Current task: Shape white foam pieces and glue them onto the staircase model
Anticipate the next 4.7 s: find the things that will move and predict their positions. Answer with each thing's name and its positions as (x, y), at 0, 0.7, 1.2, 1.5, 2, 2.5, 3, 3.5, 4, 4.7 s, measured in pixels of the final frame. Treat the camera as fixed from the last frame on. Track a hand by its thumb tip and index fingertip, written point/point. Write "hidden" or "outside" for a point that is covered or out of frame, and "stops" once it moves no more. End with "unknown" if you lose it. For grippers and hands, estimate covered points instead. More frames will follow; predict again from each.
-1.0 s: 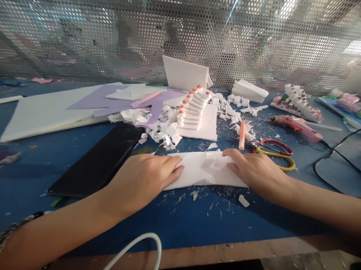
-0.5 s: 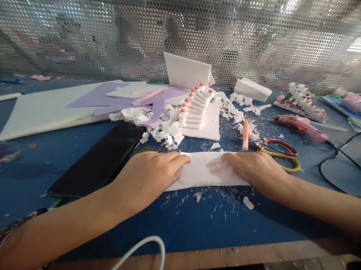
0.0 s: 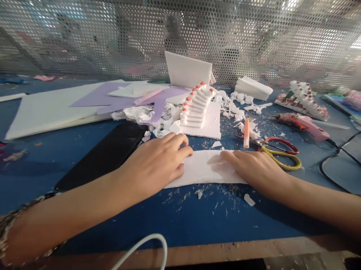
white folded sheet / strip: (204, 167) (208, 155) (214, 149) (222, 138) (232, 123) (230, 123) (230, 128) (229, 126) (230, 127) (225, 130)
left hand: (182, 161)/(189, 156) (208, 147)/(197, 148) (203, 140)/(191, 143) (211, 128)/(200, 128) (204, 122)/(201, 128) (199, 122)/(199, 125) (207, 136)/(193, 90) (197, 124)/(195, 120) (203, 134)/(207, 122) (199, 135)/(207, 130)
right hand: (239, 164)/(227, 161) (239, 151)/(237, 132) (247, 150)/(234, 144) (256, 133)/(251, 144) (268, 122)/(265, 136) (267, 123)/(262, 134) (267, 121)/(257, 126) (272, 121)/(264, 130) (273, 122)/(264, 132) (264, 135)/(261, 145)

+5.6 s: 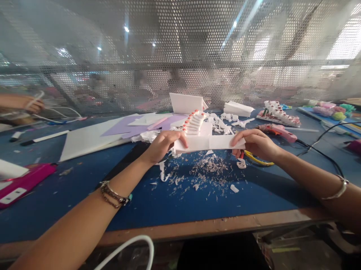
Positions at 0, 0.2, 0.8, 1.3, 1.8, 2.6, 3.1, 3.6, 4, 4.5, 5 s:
white folded sheet / strip: (210, 143) (208, 142) (208, 153) (199, 164) (208, 155) (210, 147) (203, 144) (203, 148) (199, 137) (199, 136) (202, 136)
red and yellow scissors: (255, 158) (255, 158) (255, 158) (255, 158) (255, 158) (255, 158) (255, 158) (256, 155) (254, 136) (242, 147) (240, 152)
orange pen-shaped tool: (235, 151) (235, 151) (235, 151) (235, 151) (235, 151) (235, 151) (235, 132) (243, 131) stops
left hand: (182, 133)/(184, 149) (191, 142)/(182, 144) (200, 164)/(206, 147) (219, 160)/(217, 163) (202, 163)/(210, 170) (217, 148)/(213, 154) (206, 147)/(205, 151) (208, 148)/(208, 154) (203, 138)/(205, 144) (204, 137)/(208, 144) (206, 137)/(211, 141)
right hand: (241, 140)/(234, 147) (235, 141)/(229, 146) (227, 146)/(221, 144) (225, 146)/(219, 143) (234, 138)/(228, 139) (244, 131)/(236, 128) (239, 139)/(234, 142) (255, 153)/(261, 152) (256, 138)/(263, 138) (235, 158)/(237, 153) (230, 168)/(236, 155)

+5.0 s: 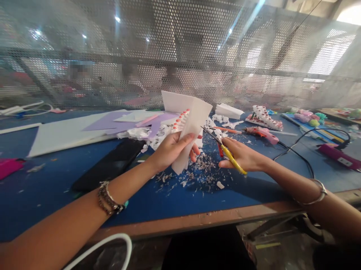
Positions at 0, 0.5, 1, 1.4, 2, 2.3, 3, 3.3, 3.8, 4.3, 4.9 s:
white folded sheet / strip: (191, 134) (196, 140) (197, 143) (196, 143) (194, 144) (198, 150) (198, 145) (190, 139) (196, 140) (199, 143) (203, 149)
red and yellow scissors: (225, 149) (224, 150) (225, 151) (224, 151) (225, 152) (223, 154) (228, 146) (228, 146) (221, 157) stops
left hand: (195, 135)/(200, 139) (201, 143)/(199, 147) (201, 146)/(199, 152) (200, 146)/(196, 153) (199, 147)/(198, 149) (202, 152)/(201, 154) (199, 149)/(198, 156) (194, 137)/(195, 145) (198, 139)/(202, 144) (202, 144)/(204, 150) (207, 150)/(208, 154)
right hand: (216, 166)/(224, 153) (216, 165)/(224, 154) (220, 159)/(231, 158) (219, 158)/(232, 159) (218, 158)/(235, 160) (218, 163)/(230, 160) (222, 150)/(240, 154) (223, 154)/(233, 154) (215, 174)/(224, 159) (216, 171)/(230, 163) (214, 170)/(227, 162)

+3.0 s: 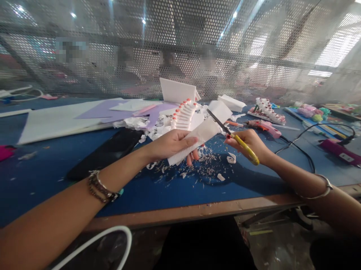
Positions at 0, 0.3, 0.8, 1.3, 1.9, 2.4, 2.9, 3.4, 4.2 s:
white folded sheet / strip: (199, 137) (190, 129) (197, 130) (200, 134) (204, 141) (199, 141) (199, 152) (209, 144) (201, 122)
red and yellow scissors: (234, 137) (233, 137) (226, 149) (227, 149) (225, 150) (227, 149) (234, 130) (242, 120) (223, 148)
left hand: (200, 140)/(199, 148) (194, 128)/(196, 137) (199, 130)/(203, 135) (203, 135)/(205, 142) (208, 142)/(209, 146) (207, 140)/(206, 146) (210, 144)/(211, 153) (212, 146)/(213, 155) (198, 128)/(201, 137)
right hand: (224, 142)/(242, 147) (225, 146)/(235, 146) (216, 167)/(225, 151) (217, 163)/(232, 155) (215, 162)/(228, 155) (215, 157)/(236, 157) (222, 141)/(234, 146) (219, 138)/(235, 137) (214, 163)/(223, 151)

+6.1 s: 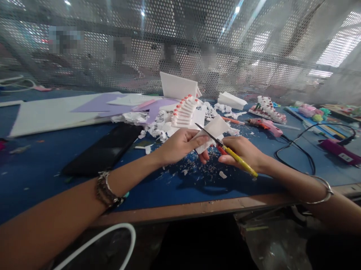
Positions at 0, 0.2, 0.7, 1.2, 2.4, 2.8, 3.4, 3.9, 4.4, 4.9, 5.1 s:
white folded sheet / strip: (210, 133) (204, 140) (185, 123) (198, 151) (193, 153) (193, 154) (197, 153) (202, 142) (208, 128) (207, 149) (199, 156)
red and yellow scissors: (226, 149) (225, 147) (245, 134) (260, 149) stops
small white folded square: hidden hidden (217, 137) (217, 137) (217, 138) (215, 111) (207, 107) stops
left hand: (210, 140)/(208, 150) (209, 138)/(207, 150) (188, 117)/(192, 118) (204, 143)/(207, 148) (191, 147)/(196, 139) (193, 143)/(185, 150) (193, 150)/(173, 154) (187, 136)/(181, 150) (185, 135)/(194, 134) (191, 161)/(205, 150) (191, 159)/(201, 156)
right hand: (215, 161)/(228, 156) (214, 155)/(232, 156) (241, 136)/(255, 140) (235, 134)/(233, 128) (216, 138)/(209, 132) (216, 113)/(213, 110) (199, 140)/(197, 143) (220, 124)/(221, 126) (233, 117)/(233, 117) (215, 140)/(215, 140) (205, 162)/(203, 156)

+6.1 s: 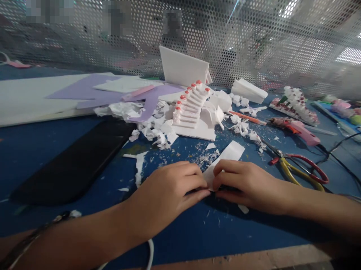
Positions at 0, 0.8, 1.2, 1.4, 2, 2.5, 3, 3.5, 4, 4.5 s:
white folded sheet / strip: (222, 160) (224, 157) (223, 159) (223, 159) (224, 173) (227, 131) (230, 94) (253, 62) (220, 128) (217, 158)
left hand: (206, 190)/(205, 195) (200, 183)/(195, 188) (196, 183)/(200, 184) (198, 188)/(202, 183) (207, 175)/(205, 178) (223, 109)/(215, 110) (219, 115)/(214, 117) (206, 109)/(203, 111) (217, 137)/(222, 125) (195, 119)/(212, 115)
right hand: (219, 194)/(215, 191) (213, 187)/(214, 187) (216, 187)/(210, 188) (211, 193)/(206, 184) (214, 181)/(212, 177) (224, 113)/(220, 117) (245, 55)/(242, 61) unknown

